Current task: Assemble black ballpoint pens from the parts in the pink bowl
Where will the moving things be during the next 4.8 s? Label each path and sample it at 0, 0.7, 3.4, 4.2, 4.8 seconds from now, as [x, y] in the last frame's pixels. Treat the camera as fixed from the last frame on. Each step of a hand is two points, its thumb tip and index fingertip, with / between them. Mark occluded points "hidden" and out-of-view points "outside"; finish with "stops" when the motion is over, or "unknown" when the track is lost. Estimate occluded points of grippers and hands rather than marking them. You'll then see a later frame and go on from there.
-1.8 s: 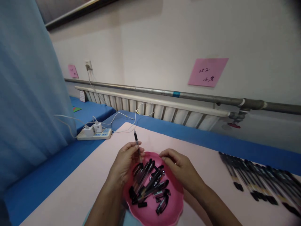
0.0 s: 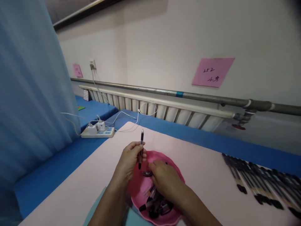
black ballpoint pen: [141, 149] [187, 190] [226, 168] stops
clear and black pen cap: [148, 174] [231, 203] hidden hidden hidden
left hand: [143, 145]/[145, 143] [196, 189]/[196, 191] [252, 188]/[251, 185] [144, 143]/[142, 146] [155, 175]/[156, 176]
right hand: [155, 173]/[151, 173] [225, 198]/[211, 186] outside/[218, 225] [233, 218]/[222, 213] [177, 152]/[176, 150]

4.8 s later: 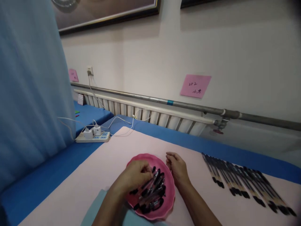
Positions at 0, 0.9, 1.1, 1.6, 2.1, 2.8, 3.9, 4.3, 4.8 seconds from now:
black ballpoint pen with clear barrel: hidden hidden hidden hidden hidden [150, 169] [157, 167] stops
black ink refill: hidden hidden hidden hidden hidden [153, 151] [181, 142] stops
left hand: [149, 175]/[150, 176] [141, 186]/[144, 184] [141, 182]/[144, 182] [141, 185]/[143, 184] [149, 181]/[144, 186] [150, 167]/[148, 169] [161, 172]/[164, 166] stops
right hand: [168, 154]/[167, 154] [167, 157]/[165, 155] [167, 157]/[164, 155] [167, 157]/[164, 155] [167, 157]/[164, 155] [154, 164]/[152, 165] [178, 143]/[177, 146] [179, 143]/[176, 147] [182, 143]/[179, 146]

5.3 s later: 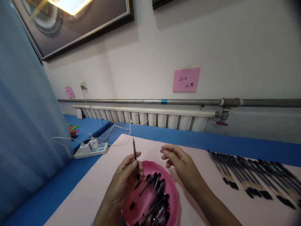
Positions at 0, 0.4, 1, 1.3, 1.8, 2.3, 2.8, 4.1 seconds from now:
black ballpoint pen with clear barrel: [136, 163] [132, 162] [138, 166] [144, 169] [147, 173] [146, 172] [146, 173] [134, 167]
black ink refill: [135, 149] [130, 148] [141, 152] [148, 157] [153, 163] [152, 163] hidden hidden
black pen grip: hidden hidden hidden [159, 151] [162, 149] [157, 154] [151, 162] [139, 153]
left hand: [138, 161]/[140, 153] [133, 156]/[135, 150] [140, 162]/[144, 159] [145, 164]/[149, 167] [150, 167]/[153, 173] [150, 166]/[153, 172] [151, 165]/[152, 173] [138, 160]/[140, 164]
right hand: [164, 150]/[160, 149] [149, 176]/[144, 181] [150, 181]/[143, 183] [157, 152]/[156, 149] [162, 148]/[161, 145] [158, 152]/[157, 150] [151, 160]/[153, 164] [158, 194]/[158, 203]

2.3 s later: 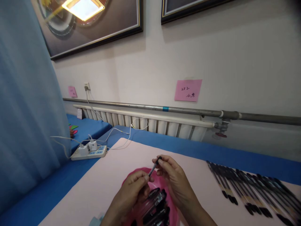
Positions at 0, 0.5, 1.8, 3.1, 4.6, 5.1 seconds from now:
black ballpoint pen with clear barrel: [146, 180] [146, 181] [134, 174] [147, 179] [150, 180] [149, 181]
black pen grip: [158, 161] [152, 170] [139, 159] [154, 170] stops
left hand: [150, 173]/[153, 180] [151, 173]/[152, 181] [138, 166]/[140, 170] [152, 173]/[150, 183] unknown
right hand: [159, 159]/[158, 158] [152, 167]/[153, 172] [156, 204]/[155, 215] [163, 160]/[162, 159] [159, 161]/[155, 160] [157, 162]/[156, 163]

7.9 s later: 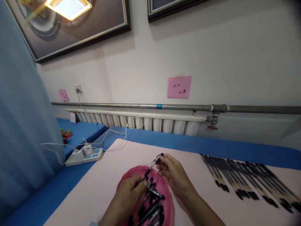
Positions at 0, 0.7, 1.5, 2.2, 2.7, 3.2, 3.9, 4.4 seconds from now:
black ballpoint pen with clear barrel: [143, 180] [143, 178] [147, 190] [189, 190] [198, 169] [207, 170] stops
clear and black pen cap: [158, 159] [150, 166] [157, 173] [194, 175] [202, 161] [215, 163] hidden hidden
left hand: [148, 180]/[143, 189] [147, 175]/[146, 176] [150, 176]/[152, 181] [189, 176]/[191, 184] [202, 164]/[194, 161] [203, 160]/[199, 160] [120, 154]/[123, 155] [133, 186]/[134, 187]
right hand: [159, 156]/[159, 159] [150, 163]/[151, 168] [157, 170]/[159, 177] [226, 219]/[222, 219] unknown

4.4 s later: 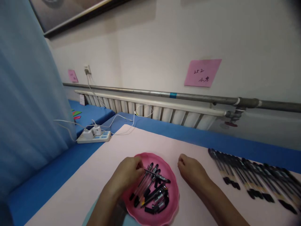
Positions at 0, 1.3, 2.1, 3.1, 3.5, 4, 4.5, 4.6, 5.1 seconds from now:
pair of ink refills: hidden hidden [141, 164] [133, 156] [136, 157] [141, 162] hidden hidden hidden
clear pen barrel: hidden hidden hidden hidden hidden [156, 198] [151, 182] [154, 174] [162, 171]
clear and black pen cap: hidden hidden hidden hidden hidden [162, 181] [164, 166] [165, 157] [177, 154]
left hand: [141, 169]/[142, 171] [149, 195]/[153, 197] [146, 167]/[141, 172] [135, 154]/[131, 161] [138, 156]/[135, 164] [143, 162]/[142, 168] [163, 163]/[161, 171] [164, 160]/[162, 168] [167, 167]/[169, 168]
right hand: [182, 162]/[181, 165] [182, 162]/[179, 164] [167, 166]/[163, 170] [166, 182]/[162, 193] [160, 176]/[156, 177] [164, 173]/[163, 179] [168, 163]/[159, 158] [170, 156]/[164, 148] [178, 145]/[174, 149]

